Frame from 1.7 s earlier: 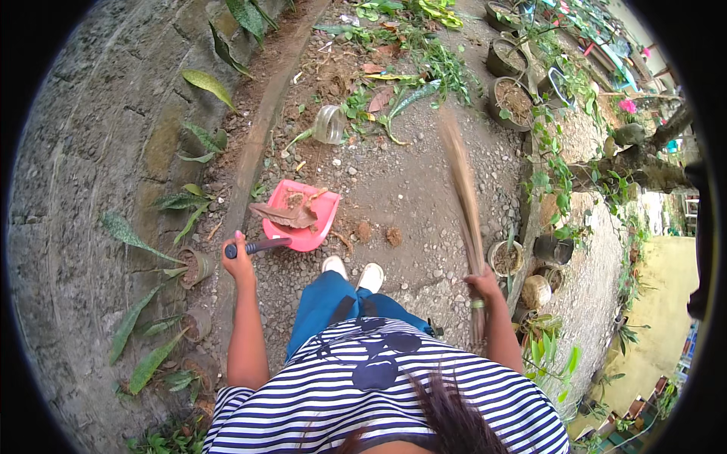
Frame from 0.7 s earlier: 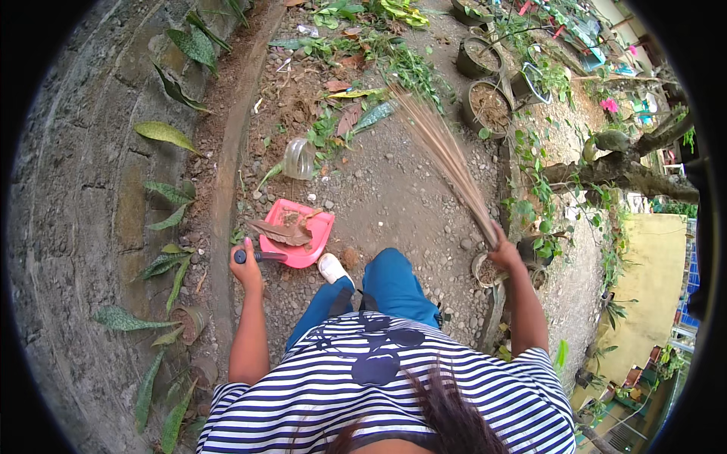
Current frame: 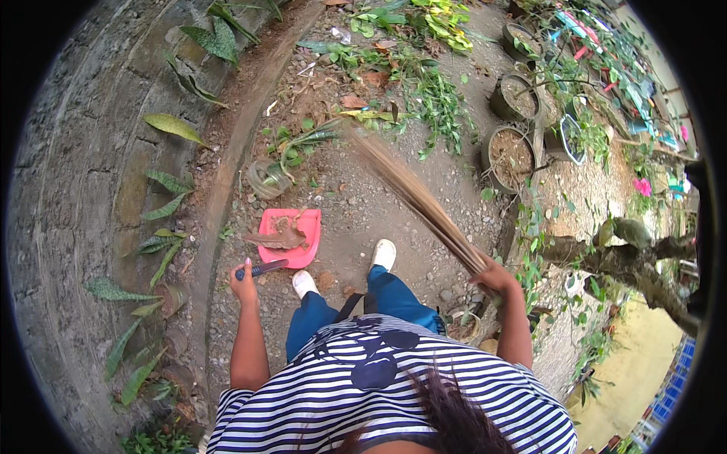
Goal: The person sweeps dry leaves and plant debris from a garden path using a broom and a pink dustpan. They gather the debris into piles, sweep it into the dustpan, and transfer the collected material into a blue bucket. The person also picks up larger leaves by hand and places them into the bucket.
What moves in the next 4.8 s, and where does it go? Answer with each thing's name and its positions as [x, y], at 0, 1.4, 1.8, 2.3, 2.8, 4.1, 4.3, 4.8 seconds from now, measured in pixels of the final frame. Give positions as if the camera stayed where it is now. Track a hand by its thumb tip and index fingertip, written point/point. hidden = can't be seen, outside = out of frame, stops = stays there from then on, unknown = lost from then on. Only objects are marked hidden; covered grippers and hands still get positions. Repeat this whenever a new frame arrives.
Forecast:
pink dustpan with black handle: [289, 238] [295, 229] [286, 231] [287, 232] [301, 190] [337, 174] stops
brown stick broom: [429, 210] [443, 114] [427, 58] [400, 55] [396, 46] [412, 66] [422, 83] [426, 88]
bunch of green leafy cuttings and debris: [432, 100] [432, 100] [413, 92] [378, 70] [386, 75] stops
left hand: [246, 261]/[245, 266] [291, 302]/[283, 301] [292, 301]/[292, 305] [306, 291]/[300, 293] [327, 206]/[326, 215] [322, 148]/[319, 151] [318, 147]/[317, 148] [314, 153]/[315, 152]
right hand: [472, 281]/[473, 247] [535, 162]/[520, 131] [513, 97]/[498, 72] [454, 58]/[425, 44] [445, 37]/[417, 30] [471, 40]/[449, 32] [485, 49]/[470, 43] [484, 62]/[466, 53]

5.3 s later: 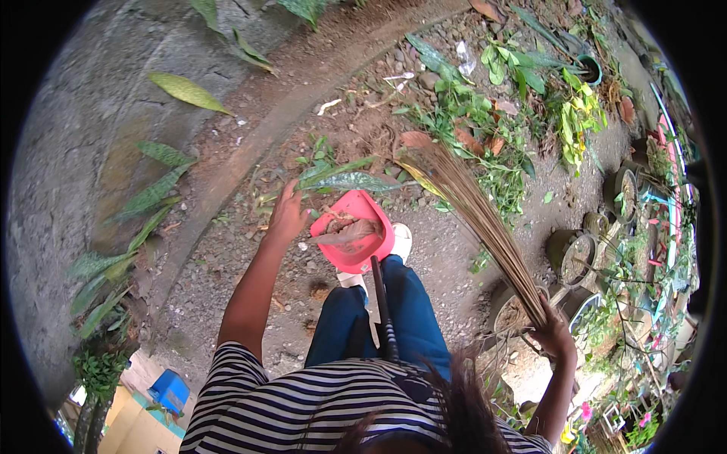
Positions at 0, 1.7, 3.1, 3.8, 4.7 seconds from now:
brown stick broom: [498, 242] [406, 379] [406, 379] [406, 379] [412, 318]
uprooted snake plant: [332, 178] [261, 293] [167, 397] [149, 421] [571, 377]
left hand: [307, 210]/[302, 190] [179, 395]/[185, 312] [246, 337]/[261, 343] [253, 387]/[258, 358] [369, 337]/[396, 327]
right hand: [534, 335]/[546, 294] [411, 320]/[436, 272] [416, 383]/[436, 352] [430, 356]/[460, 338] [504, 355]/[534, 337]

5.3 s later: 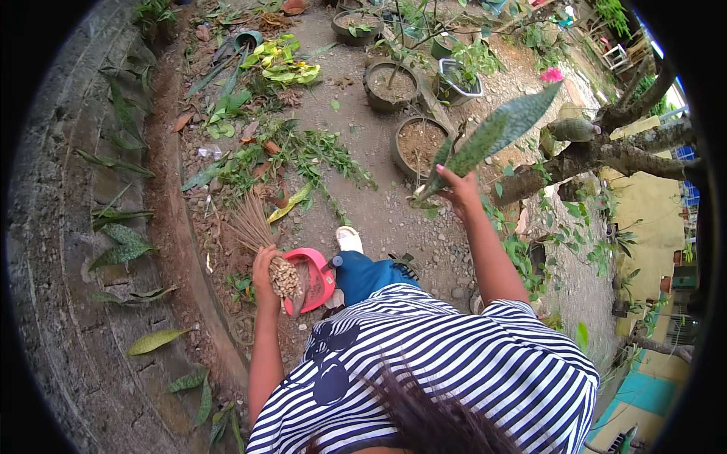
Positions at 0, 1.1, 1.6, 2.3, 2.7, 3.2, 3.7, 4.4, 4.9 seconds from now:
pink dustpan with black handle: [307, 280] [307, 280] [307, 280] [307, 280] [301, 278] [300, 274] [315, 283] [318, 291] [319, 284]
brown stick broom: [267, 247] [264, 202] [271, 184] [316, 177] [325, 188] [375, 134] [431, 137] [373, 166] [336, 221]
uprooted snake plant: [483, 142] [518, 108] [490, 118] [420, 117] stops
bunch of green leafy cuttings and debris: [290, 159] [290, 159] [290, 159] [290, 159] [290, 159] [269, 152] [288, 145] [253, 170] [249, 205]
left hand: [283, 266]/[277, 254] [271, 232]/[258, 221] [275, 217]/[263, 205] [355, 198]/[343, 169] [358, 262]/[343, 273] [327, 266]/[318, 270] [331, 309]/[322, 309] [328, 320]/[318, 319] [345, 320]/[336, 318]
right hand: [442, 167]/[456, 159] [499, 96]/[500, 101] [472, 120]/[480, 125] [324, 172]/[324, 193] [358, 193]/[358, 194] [465, 128]/[445, 114] [461, 140]/[454, 123] [432, 163]/[417, 144] [395, 214]/[379, 192]

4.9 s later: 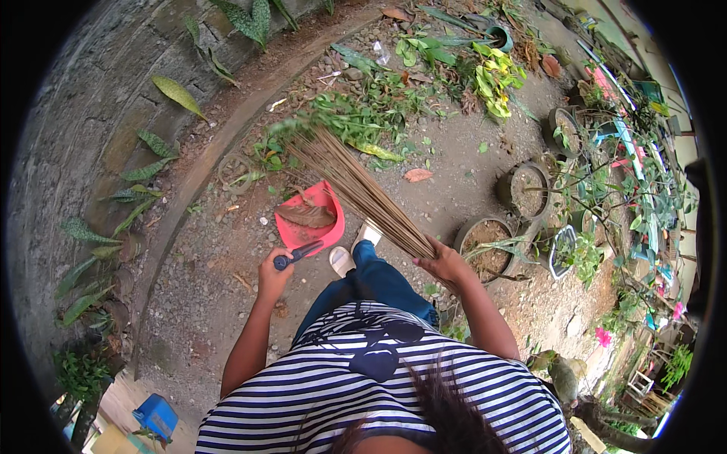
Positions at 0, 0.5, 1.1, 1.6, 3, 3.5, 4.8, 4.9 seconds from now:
pink dustpan with black handle: [310, 219] [328, 211] [294, 212] [278, 195] [291, 198] [300, 184] stops
brown stick broom: [381, 210] [341, 223] [419, 238] [506, 219] [523, 140] [399, 123] [424, 60] [397, 75]
bunch of green leafy cuttings and debris: [352, 117] [281, 135] [273, 175] [284, 133] stops
left hand: [291, 266]/[289, 256] [298, 245]/[293, 236] [238, 221]/[228, 214] [245, 227]/[237, 222] [260, 212]/[255, 208] [277, 201]/[271, 197] stops
right hand: [416, 263]/[428, 236] [389, 261]/[394, 227] [477, 276]/[477, 239] [515, 259]/[523, 246] [542, 175]/[543, 171] [434, 151]/[436, 138] [443, 75]/[446, 70] [424, 85]/[424, 76]

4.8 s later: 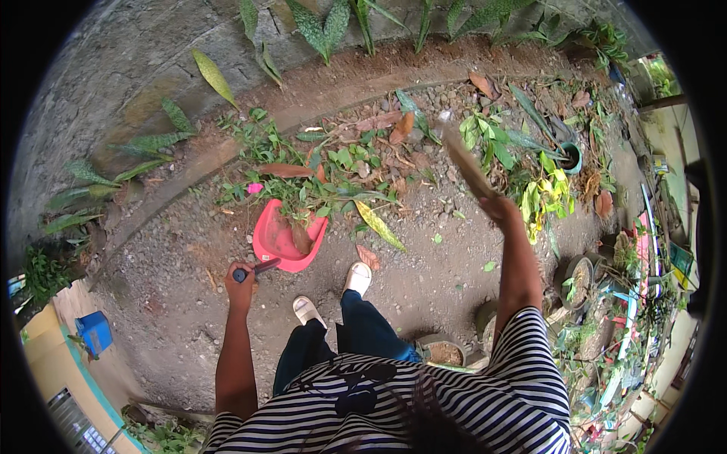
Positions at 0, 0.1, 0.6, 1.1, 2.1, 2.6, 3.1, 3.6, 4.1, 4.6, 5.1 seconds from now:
pink dustpan with black handle: [289, 236] [284, 238] [280, 237] [278, 238] [263, 252] [248, 269] [247, 270] [242, 271] [239, 276] [238, 280] [211, 319]
brown stick broom: [471, 173] [433, 180] [496, 168] [443, 222] [440, 209] [361, 240] [411, 237] [417, 178] [341, 273] [359, 252] [321, 288]
bunch of green leafy cuttings and debris: [312, 173] [312, 173] [312, 173] [285, 182] [263, 198] [256, 210] [231, 236] [244, 227] [222, 234] [221, 245] [189, 291]
left hand: [252, 273]/[247, 271] [251, 275]/[247, 273] [253, 272]/[248, 270] [254, 276]/[250, 273] [243, 282]/[237, 282] [247, 278]/[242, 276] [244, 281]/[240, 281] [242, 284]/[237, 285] [241, 283]/[235, 283] [239, 285]/[235, 291] [184, 317]/[191, 324]
right hand: [480, 202]/[488, 194] [453, 208]/[460, 192] [515, 199]/[522, 186] [484, 252]/[488, 229] [478, 245]/[486, 221] [396, 263]/[396, 238] [460, 265]/[464, 233] [438, 202]/[433, 175] [376, 290]/[353, 262] [387, 265]/[371, 240] [363, 308]/[332, 272]

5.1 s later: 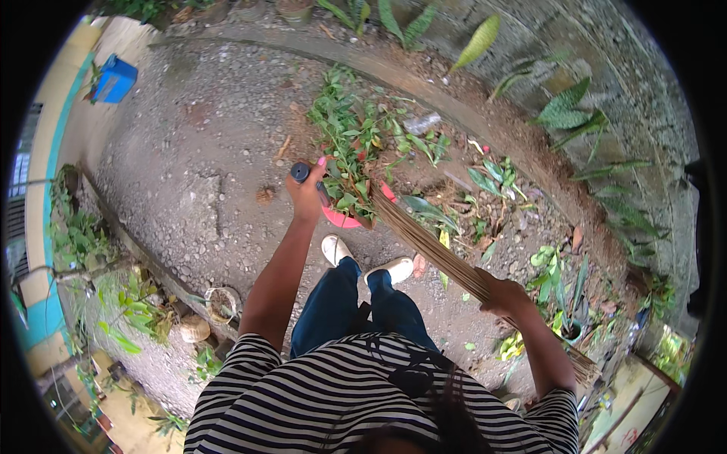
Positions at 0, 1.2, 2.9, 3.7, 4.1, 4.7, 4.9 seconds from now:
pink dustpan with black handle: [352, 195] [103, 214] [57, 141] [48, 107] [55, 86] [74, 76] [74, 77]
brown stick broom: [460, 270] [242, 124] [106, 70] [84, 54] [88, 42] [95, 36] [92, 35]
bunch of green leafy cuttings and debris: [346, 148] [119, 186] [68, 149] [63, 105] [68, 85] [83, 76] [83, 76]
left hand: [323, 161]/[317, 174] [73, 230]/[79, 237] [38, 166]/[40, 169] unknown
right hand: [482, 312]/[480, 269] [292, 120]/[264, 96] [114, 48]/[110, 54] [88, 41]/[86, 43] [92, 31]/[90, 32] stops

